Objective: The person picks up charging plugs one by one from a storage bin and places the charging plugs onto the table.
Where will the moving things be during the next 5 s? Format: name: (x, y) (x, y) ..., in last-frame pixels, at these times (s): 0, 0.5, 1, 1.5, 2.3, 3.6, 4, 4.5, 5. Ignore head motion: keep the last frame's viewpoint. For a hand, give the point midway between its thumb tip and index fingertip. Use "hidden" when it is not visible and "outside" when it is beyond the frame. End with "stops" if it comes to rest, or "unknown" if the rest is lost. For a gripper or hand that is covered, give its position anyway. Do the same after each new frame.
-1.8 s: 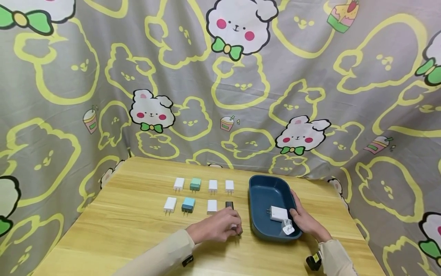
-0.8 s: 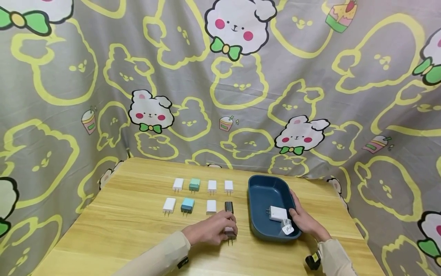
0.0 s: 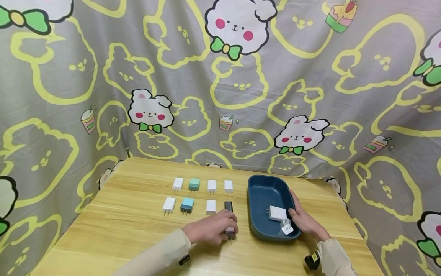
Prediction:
medium white charging plug: (287, 229) (287, 229) (287, 229) (289, 230) (288, 229) (268, 210) (255, 209) (235, 209) (220, 212)
left hand: (232, 237) (264, 228) (293, 230) (292, 234) (290, 235) (270, 214) (257, 214) (237, 216) (223, 220)

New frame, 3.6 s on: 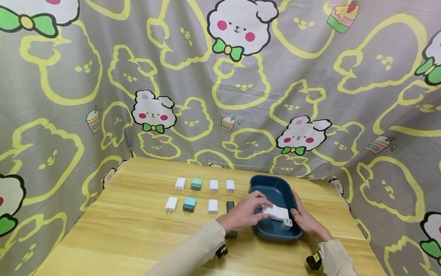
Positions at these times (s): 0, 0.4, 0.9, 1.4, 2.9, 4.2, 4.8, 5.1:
medium white charging plug: (269, 210) (257, 208) (237, 209) (222, 211) (214, 224) stops
left hand: (272, 213) (258, 214) (239, 216) (225, 220) (215, 233) (258, 224) (285, 227) (289, 228)

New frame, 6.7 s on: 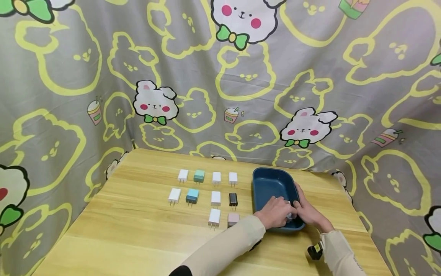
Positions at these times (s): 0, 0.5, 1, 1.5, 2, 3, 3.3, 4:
small white charging plug: (290, 217) (287, 215) (280, 205) (275, 197) (261, 193) (209, 193) (201, 197) (193, 207)
left hand: (293, 220) (291, 218) (287, 205) (281, 198) (265, 194) (212, 194) (201, 201) (192, 207)

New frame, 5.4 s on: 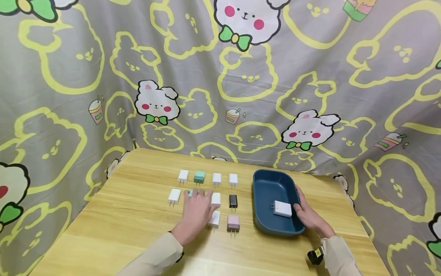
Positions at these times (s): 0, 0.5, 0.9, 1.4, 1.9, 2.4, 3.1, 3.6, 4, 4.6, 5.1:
large white charging plug: (283, 209) (283, 209) (283, 209) (286, 209) (286, 209) (286, 210) (282, 207) (283, 204) (283, 200) (275, 194) (257, 188)
left hand: (216, 201) (261, 201) (279, 203) (285, 206) (287, 207) (286, 211) (280, 210) (280, 206) (280, 202) (271, 197) (255, 192)

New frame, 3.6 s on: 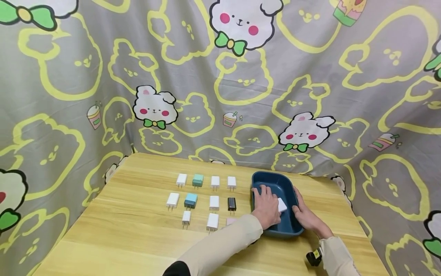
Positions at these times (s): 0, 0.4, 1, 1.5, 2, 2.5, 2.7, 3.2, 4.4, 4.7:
large white charging plug: (281, 205) (281, 202) (273, 196) (255, 190) (228, 189) (194, 191) (187, 195) (174, 204) (169, 215) (168, 216)
left hand: (278, 208) (278, 204) (269, 199) (253, 194) (226, 195) (192, 197) (185, 201) (171, 212) (165, 226) (163, 227)

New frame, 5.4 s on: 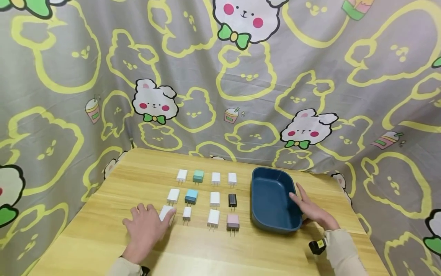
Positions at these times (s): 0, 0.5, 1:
left hand: (160, 215) (213, 177) (231, 223)
right hand: (296, 189) (272, 167) (231, 209)

